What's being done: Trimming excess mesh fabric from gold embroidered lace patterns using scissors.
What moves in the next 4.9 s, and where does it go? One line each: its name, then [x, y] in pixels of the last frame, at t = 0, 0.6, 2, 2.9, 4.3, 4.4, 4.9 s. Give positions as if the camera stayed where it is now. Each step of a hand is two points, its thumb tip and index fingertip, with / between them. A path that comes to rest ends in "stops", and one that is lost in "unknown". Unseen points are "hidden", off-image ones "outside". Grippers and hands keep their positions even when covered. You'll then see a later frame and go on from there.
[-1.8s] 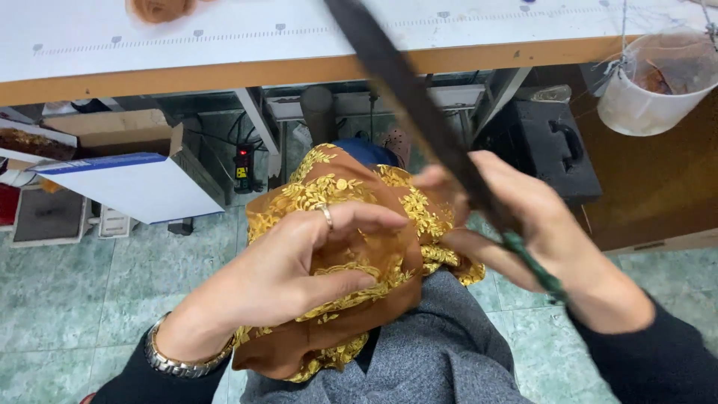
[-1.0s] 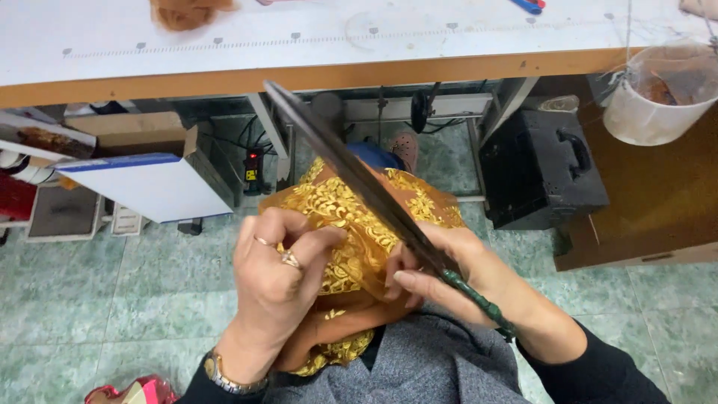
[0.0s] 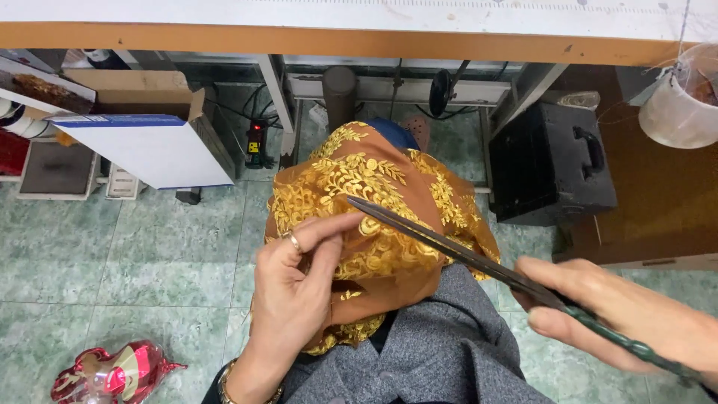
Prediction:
large dark scissors with green-wrapped handle: [510, 278] [537, 304] [530, 307] [530, 311] [527, 306] [527, 306] [532, 304]
brown mesh fabric with gold embroidered lace: [372, 236] [377, 234] [379, 235] [383, 233] [387, 232] stops
left hand: [339, 235]/[359, 218] [357, 242]/[361, 210] [360, 243]/[363, 222] [371, 235]/[364, 211] [380, 234]/[372, 209] [381, 233]/[372, 208] [382, 228]/[380, 203]
right hand: [539, 320]/[520, 279] [578, 342]/[556, 352] [569, 340]/[524, 305] [536, 343]/[545, 343] [535, 342]/[551, 343] [534, 343]/[552, 341] [561, 344]/[537, 302]

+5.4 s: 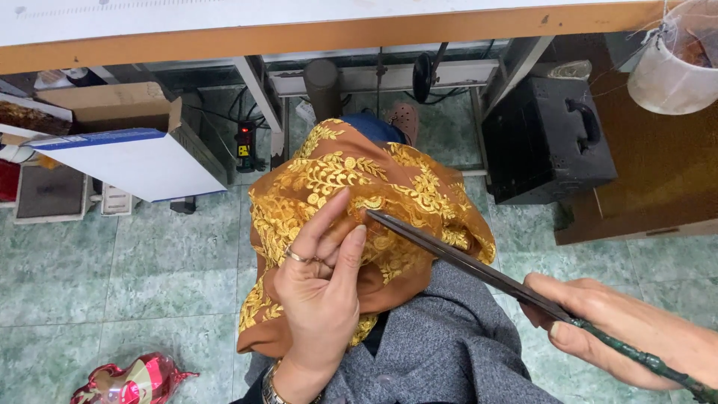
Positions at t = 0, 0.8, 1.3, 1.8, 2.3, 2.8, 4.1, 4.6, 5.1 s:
large dark scissors with green-wrapped handle: [525, 295] [528, 294] [537, 281] [534, 241] [337, 166] [387, 131] [545, 80] [450, 123] [476, 104]
brown mesh fabric with gold embroidered lace: [368, 230] [367, 231] [363, 231] [352, 237] [347, 236] [342, 236] [368, 225] [374, 235] [378, 241]
left hand: [360, 238]/[343, 198] [365, 245]/[349, 210] [352, 248]/[342, 200] [321, 197]/[331, 188] [332, 189]/[335, 198] [347, 166]/[346, 190] [382, 242]/[389, 190] [393, 209]/[397, 190] [389, 221]/[384, 193]
right hand: [552, 329]/[522, 307] [544, 325]/[548, 313] [549, 314]/[552, 311] [539, 282]/[559, 277] [367, 236]/[373, 206] [374, 234]/[386, 192] [461, 140]/[499, 151] [415, 198]/[448, 185] [425, 175]/[459, 167]

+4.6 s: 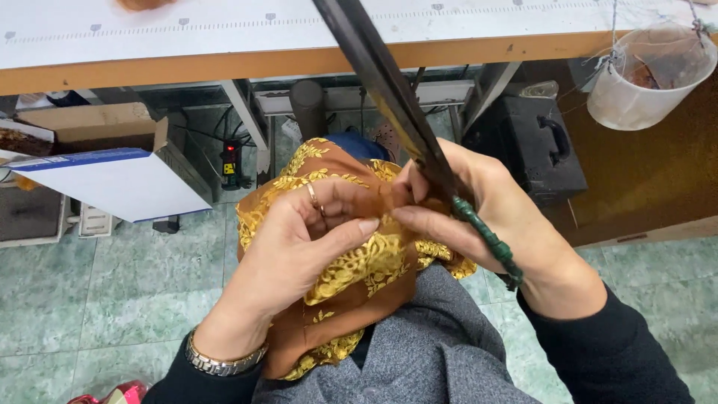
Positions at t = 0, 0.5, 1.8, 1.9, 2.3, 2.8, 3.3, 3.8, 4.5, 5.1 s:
large dark scissors with green-wrapped handle: [424, 146] [447, 130] [556, 254] [556, 255] [556, 262] [549, 260] [553, 264] [559, 267] [549, 275] [525, 276]
left hand: [376, 225]/[379, 206] [372, 235]/[367, 210] [364, 222]/[372, 195] [366, 223]/[373, 196] [362, 219]/[371, 191] [371, 226]/[380, 198] [374, 231]/[383, 203] [379, 238]/[391, 211] [379, 234]/[387, 206] [376, 234]/[378, 202]
right hand: [396, 214]/[425, 202] [404, 193]/[434, 186] [572, 291]/[582, 277] [569, 291]/[577, 274] [574, 302]/[583, 284] [570, 302]/[580, 284] [578, 308]/[589, 284] [586, 310]/[591, 287] [567, 313]/[584, 300] [535, 315]/[561, 302]

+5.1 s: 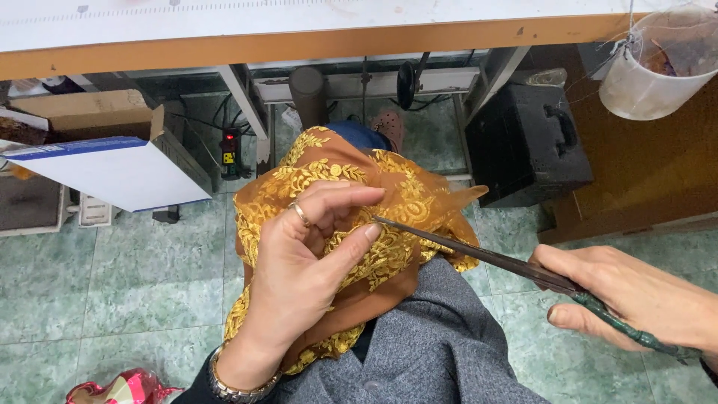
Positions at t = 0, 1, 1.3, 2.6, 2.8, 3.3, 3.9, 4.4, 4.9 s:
brown mesh fabric with gold embroidered lace: [363, 249] [359, 235] [359, 235] [359, 234] [359, 234] [358, 234] [358, 236] [361, 244] [362, 244]
left hand: [376, 228]/[379, 195] [383, 235]/[385, 194] [383, 234]/[384, 196] [388, 233]/[378, 189] [388, 234]/[379, 190] [389, 238]/[380, 191] [391, 244]/[388, 195] [365, 224]/[369, 193] [365, 227]/[353, 225]
right hand: [540, 311]/[567, 297] [542, 307]/[569, 295] [546, 314]/[565, 297] [528, 312]/[551, 309] [529, 312]/[551, 310] [534, 318]/[548, 312] [524, 308]/[552, 311] [539, 309]/[558, 309] [538, 310]/[558, 311]

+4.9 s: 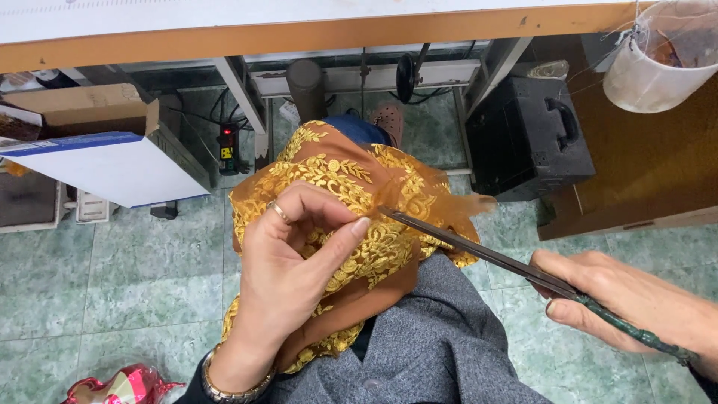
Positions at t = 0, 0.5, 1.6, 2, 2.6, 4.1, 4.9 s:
large dark scissors with green-wrapped handle: [535, 275] [535, 274] [568, 270] [567, 271] [569, 271] [573, 280] [565, 278]
left hand: [364, 225]/[351, 223] [361, 225]/[366, 203] [385, 233]/[368, 211] [383, 229]/[369, 221] [381, 229]/[366, 221] [383, 244]/[367, 236] [371, 237]/[371, 235]
right hand: [540, 307]/[561, 308] [541, 308]/[560, 307] [607, 322]/[610, 299] [605, 320]/[604, 297] [601, 321]/[607, 296] [614, 328]/[619, 304] [603, 323]/[605, 307]

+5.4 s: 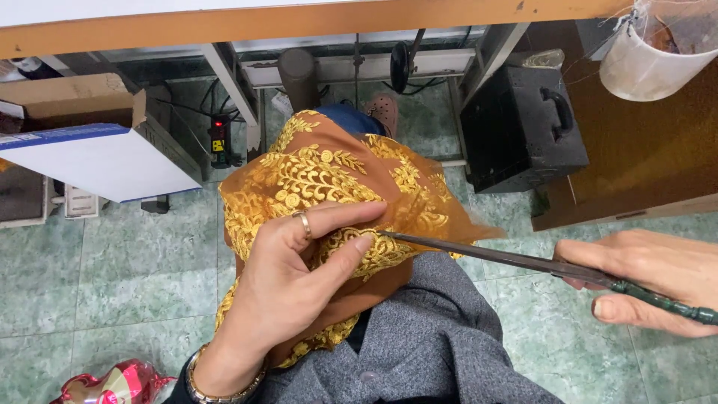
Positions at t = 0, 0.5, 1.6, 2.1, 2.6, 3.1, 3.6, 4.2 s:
left hand: [367, 239]/[383, 210] [373, 247]/[387, 212] [374, 255]/[398, 225] [374, 259]/[401, 230] [373, 266]/[406, 236] [374, 266]/[407, 237] [364, 225]/[364, 207] [363, 223]/[363, 199]
right hand: [590, 311]/[591, 295] [585, 308]/[589, 294] [599, 323]/[600, 299] [604, 320]/[598, 295] [605, 321]/[603, 291] [601, 317]/[604, 291] [580, 308]/[585, 296] [584, 313]/[582, 298]

